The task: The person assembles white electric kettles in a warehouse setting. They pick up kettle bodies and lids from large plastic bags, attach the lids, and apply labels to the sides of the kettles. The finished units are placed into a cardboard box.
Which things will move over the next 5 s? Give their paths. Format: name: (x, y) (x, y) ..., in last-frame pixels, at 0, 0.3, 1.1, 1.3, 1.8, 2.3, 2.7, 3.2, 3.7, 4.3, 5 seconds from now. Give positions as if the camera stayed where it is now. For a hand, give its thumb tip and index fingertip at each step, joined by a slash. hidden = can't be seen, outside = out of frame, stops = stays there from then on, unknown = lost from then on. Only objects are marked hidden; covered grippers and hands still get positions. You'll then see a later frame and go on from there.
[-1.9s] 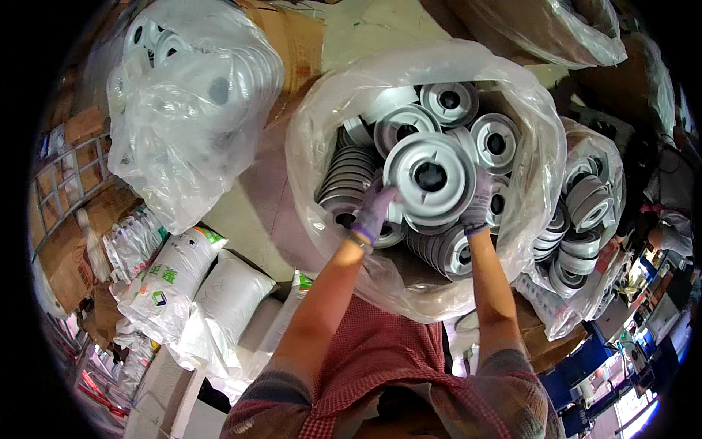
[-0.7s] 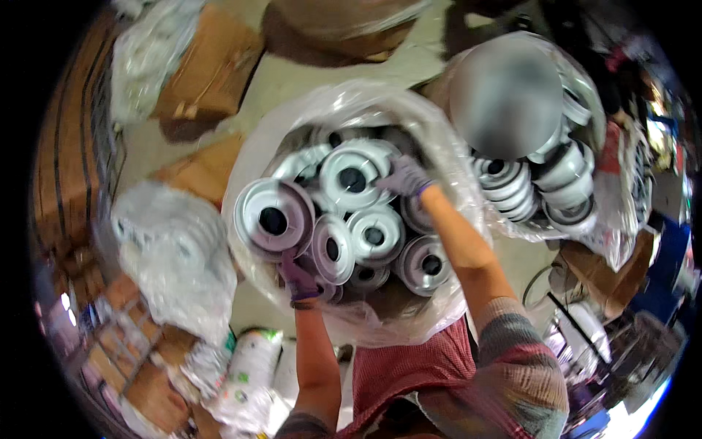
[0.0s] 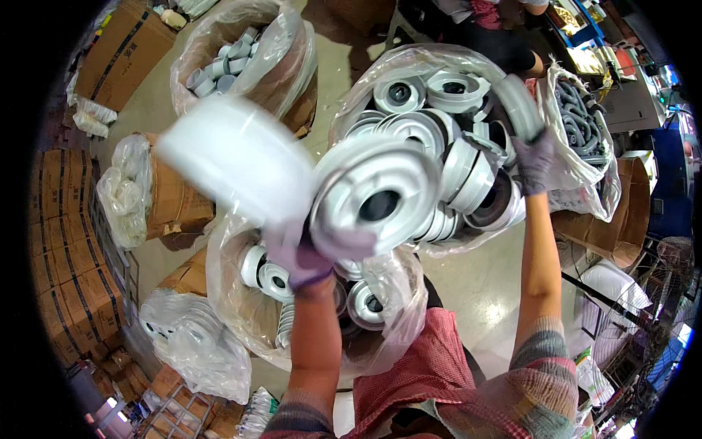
stack of grey round plastic discs: (375, 200) (432, 57) (395, 149) (401, 143) (401, 143) (401, 143) (401, 143) (401, 143) (401, 143) hidden hidden
stack of grey round plastic discs: hidden hidden (308, 248) (308, 248) (325, 241) (314, 258) (308, 283) (527, 149) (496, 128) (496, 128) hidden
stack of grey round plastic discs: hidden (282, 278) (282, 278) (282, 278) (287, 275) (291, 276) (284, 298) (280, 325) (337, 253) (444, 124) (442, 117)
left hand: (288, 212)/(290, 192) (444, 92)/(446, 89) (365, 186)/(359, 162) (268, 286)/(270, 293) (287, 277)/(295, 268) (299, 285)/(294, 277) (271, 309)/(281, 298) (265, 353)/(262, 343) (301, 281)/(298, 265) (443, 151)/(446, 103) (341, 368)/(338, 364)
right hand: (510, 141)/(534, 125) (544, 160)/(545, 146) (509, 157)/(501, 149) (355, 287)/(350, 262) (322, 234)/(327, 226) (324, 256)/(316, 229) (336, 282)/(324, 244) (565, 154)/(558, 146) (536, 174)/(549, 159) (495, 185)/(515, 155) (390, 300)/(383, 280)

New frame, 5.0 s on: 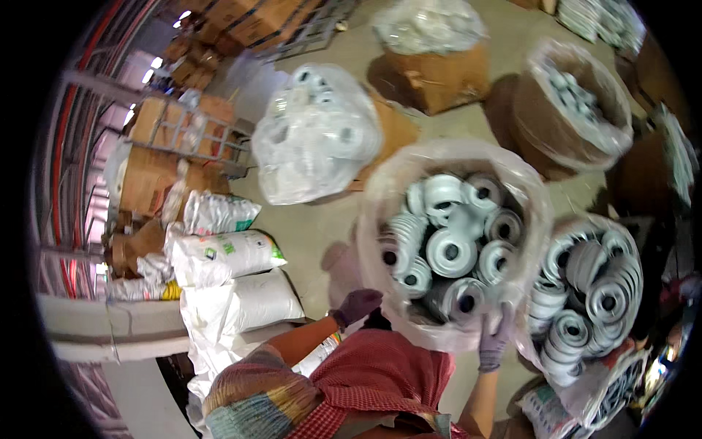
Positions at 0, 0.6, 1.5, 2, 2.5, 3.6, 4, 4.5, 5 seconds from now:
left hand: (380, 301)/(379, 296) (269, 282)/(274, 283) (300, 179)/(310, 184) (235, 152)/(242, 155) (240, 130)/(243, 132) outside outside outside (582, 11)/(580, 14)
right hand: (487, 318)/(504, 305) (378, 255)/(396, 240) (383, 167)/(398, 159) (412, 150)/(418, 158) (386, 67)/(403, 70) outside/(399, 2) outside outside/(534, 10) (614, 16)/(620, 26)

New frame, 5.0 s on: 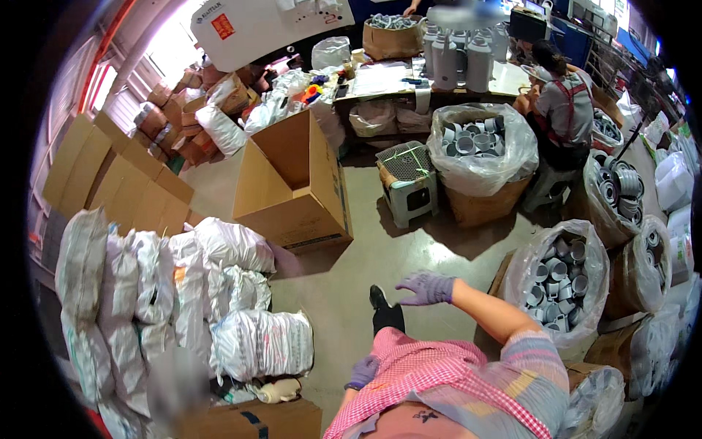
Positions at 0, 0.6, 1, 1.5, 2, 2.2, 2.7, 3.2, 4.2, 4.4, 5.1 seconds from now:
open cardboard box: (292, 184) (292, 184) (292, 184) (292, 184) (285, 175) (285, 182) (297, 168) (290, 151) (298, 156) (291, 177) (279, 187)
left hand: (382, 364)/(376, 364) (319, 243)/(320, 246) (309, 170)/(313, 173) (317, 127)/(324, 127) (301, 146)/(292, 149) (302, 157)/(295, 161) (304, 149)/(294, 148) (347, 94)/(334, 94) (334, 166)/(325, 162) (354, 184)/(344, 183) (310, 197)/(307, 199)
right hand: (403, 305)/(400, 290) (372, 210)/(378, 212) (364, 150)/(365, 156) (395, 128)/(400, 136) (396, 153)/(400, 158) (396, 158)/(400, 163) (387, 162)/(391, 166) (411, 111)/(411, 109) (395, 101)/(393, 98) (381, 102)/(378, 98) (398, 104)/(401, 103)

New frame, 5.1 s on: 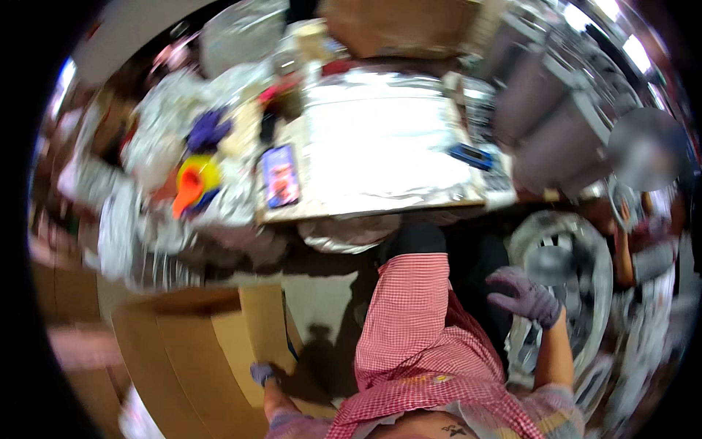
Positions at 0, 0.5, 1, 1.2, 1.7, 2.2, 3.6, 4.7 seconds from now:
open cardboard box: (214, 357) (239, 304) (246, 331) stops
white kettle with handles: (596, 168) (596, 169) (472, 273) (430, 331) (393, 313) (386, 317) (391, 340) (397, 318)
grey cup-shaped lid: hidden hidden hidden hidden (552, 293) (508, 299) (498, 282) (517, 309)
left hand: (269, 360)/(264, 362) (341, 326)/(326, 325) (409, 281)/(367, 228) (449, 314)/(423, 276) (359, 308)/(355, 311) (368, 303)/(369, 309) (380, 305)/(356, 307) (380, 320)/(386, 324)
right hand: (494, 301)/(495, 283) (638, 155)/(639, 146) (609, 294)/(589, 290) (534, 276)/(526, 268) (555, 298)/(563, 278) (522, 290)/(512, 276) (485, 271)/(474, 273) (531, 271)/(528, 254)

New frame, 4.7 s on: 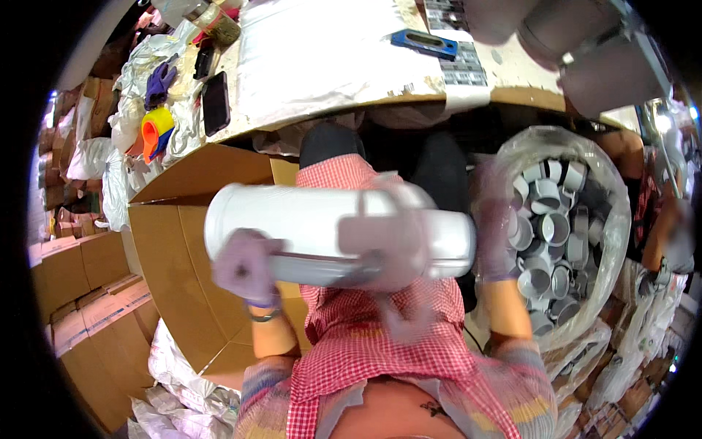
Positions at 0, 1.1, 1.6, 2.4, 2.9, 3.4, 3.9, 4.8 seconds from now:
white kettle with handles: (329, 234) (349, 151) (345, 140) (362, 148) (357, 151) (358, 147) (374, 150) (381, 147)
grey cup-shaped lid: (451, 243) (395, 257) (392, 240) (376, 246) (371, 244) (371, 248) (376, 257) (371, 249)
black and white barcode label: hidden hidden hidden (389, 114) (360, 105) (355, 110) (388, 107) (371, 104)
clear plastic bag: hidden hidden hidden hidden hidden hidden (284, 25) (307, 43)
roll of barcode labels: (452, 27) (442, 2) (438, 11) stops
left hand: (245, 241)/(257, 245) (376, 180)/(357, 175) (304, 82)/(292, 58) (319, 65)/(322, 53) (324, 64)/(318, 54) (346, 123)/(295, 46) (316, 100)/(300, 37) (310, 42)/(313, 60)
right hand: (498, 190)/(499, 166) (459, 103)/(460, 80) (453, 106)/(452, 96) (396, 95)/(397, 77) (349, 92)/(360, 66) (378, 86)/(375, 26) (386, 56)/(372, 55) (385, 37)/(387, 45)

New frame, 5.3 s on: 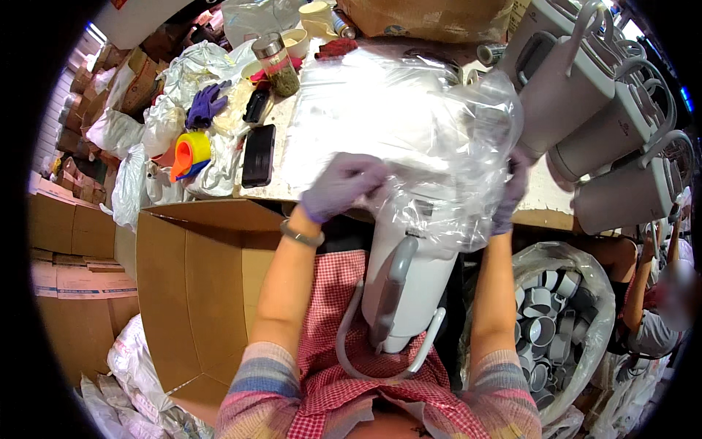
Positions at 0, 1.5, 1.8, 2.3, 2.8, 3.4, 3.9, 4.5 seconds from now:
white kettle with handles: (414, 263) (266, 261) (284, 252) (262, 260) (262, 260) (262, 260) hidden hidden
grey cup-shaped lid: (392, 341) (263, 262) (288, 249) (268, 252) hidden hidden hidden hidden
clear plastic bag: (450, 165) (281, 254) (288, 258) (271, 266) hidden hidden hidden hidden
white kettle with handles: (557, 99) (557, 99) (557, 99) (566, 97) (562, 106) (503, 283) (388, 219) (356, 284)
left hand: (378, 164)/(381, 176) (275, 285)/(261, 270) (285, 266)/(273, 251) (250, 267)/(235, 260) (306, 233)/(301, 204) (443, 351)/(412, 268) (332, 297)/(317, 273) (276, 312)/(275, 284)
right hand: (492, 167)/(498, 160) (222, 306)/(216, 286) (431, 267)/(430, 242) (602, 10)/(597, 22) (592, 29)/(615, 22) (660, 365)/(634, 346) outside/(508, 427) (549, 326)/(557, 306)

